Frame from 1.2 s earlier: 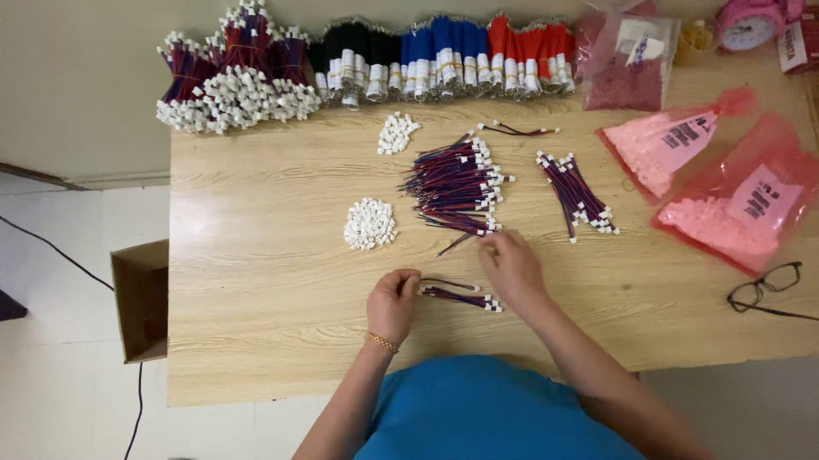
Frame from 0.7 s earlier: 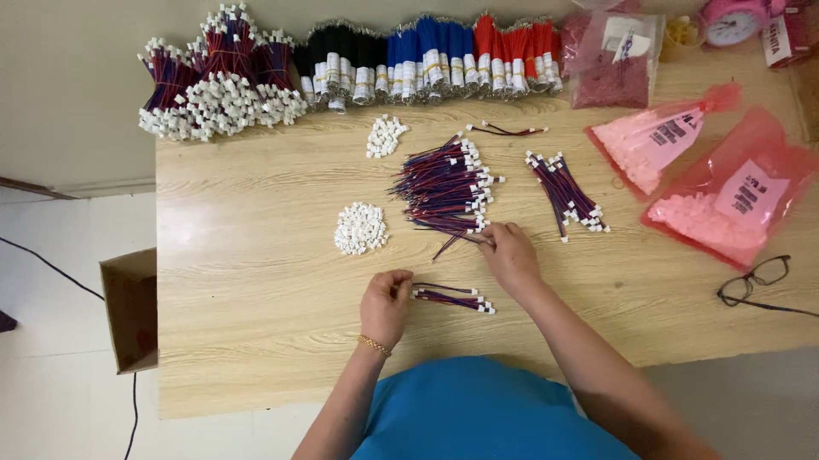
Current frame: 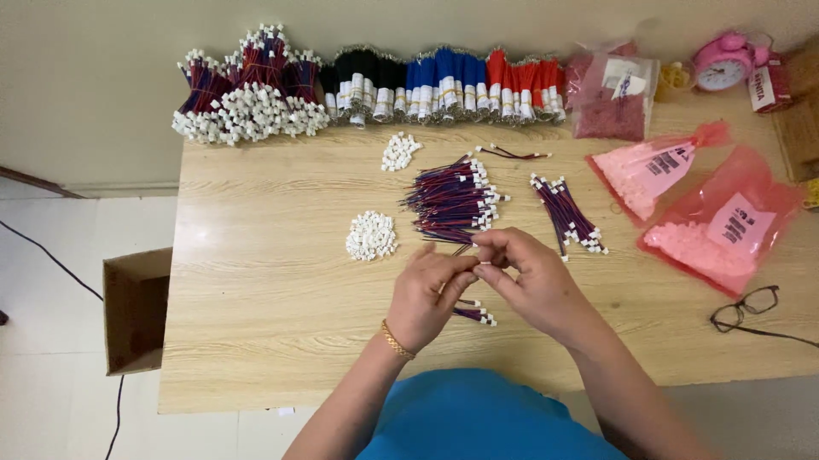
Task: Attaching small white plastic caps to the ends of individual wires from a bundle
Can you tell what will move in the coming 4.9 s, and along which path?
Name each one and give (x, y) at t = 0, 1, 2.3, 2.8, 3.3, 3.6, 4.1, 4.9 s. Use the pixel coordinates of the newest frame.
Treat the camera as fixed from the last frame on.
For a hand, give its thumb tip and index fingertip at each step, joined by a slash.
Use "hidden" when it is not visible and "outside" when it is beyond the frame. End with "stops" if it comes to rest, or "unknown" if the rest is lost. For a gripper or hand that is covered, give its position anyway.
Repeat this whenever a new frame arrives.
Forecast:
red and blue wire with white connector: (461, 252) (454, 257) (440, 286) (458, 267) (463, 264) (461, 264) (452, 263) (451, 264)
small white plastic cap: hidden hidden hidden hidden hidden (425, 257) (436, 269) (442, 269)
left hand: (476, 275)/(478, 260) (433, 272)/(436, 276) (430, 284)/(430, 284) (398, 250)/(395, 239) (397, 246)/(394, 242) (424, 253)/(417, 244) (426, 268)/(432, 260) (437, 269)/(440, 264)
right hand: (482, 271)/(474, 238) (461, 259)/(461, 241) (443, 283)/(441, 280) (446, 277)/(447, 274) (452, 272)/(451, 272) (451, 275)/(452, 276) (453, 279)/(455, 282) (451, 272)/(456, 275)

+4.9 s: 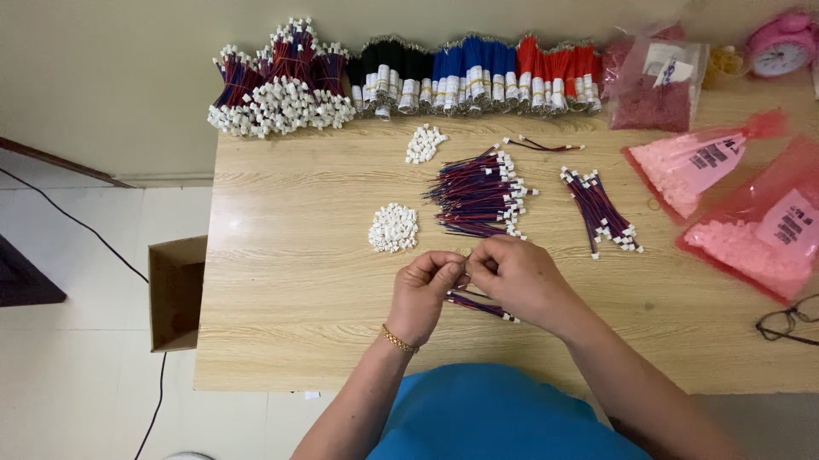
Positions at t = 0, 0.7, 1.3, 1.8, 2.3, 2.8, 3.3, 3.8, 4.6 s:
red and blue wire with white connector: (471, 261) (463, 259) (465, 257) (467, 263) (470, 291) stops
small white plastic cap: (462, 264) (453, 256) (454, 257) (459, 261) (435, 285) (433, 285) (431, 285) (428, 286) hidden
red and blue wire with white connector: hidden hidden hidden hidden (474, 231) (477, 231) (483, 249) (476, 243) (467, 253)
left hand: (457, 264)/(461, 259) (443, 253)/(448, 248) (445, 254)/(452, 250) (453, 263)/(458, 258) (435, 289)/(436, 280) (455, 260)/(453, 237) (488, 252)/(491, 252) (443, 253)/(446, 254) (454, 256)/(457, 256)
right hand: (470, 269)/(476, 271) (465, 264)/(462, 262) (471, 257)/(476, 262) (464, 263)/(475, 266) (502, 248)/(506, 235) (500, 246)/(507, 235) (497, 261)/(496, 248) (520, 236)/(530, 220) (472, 255)/(479, 262)

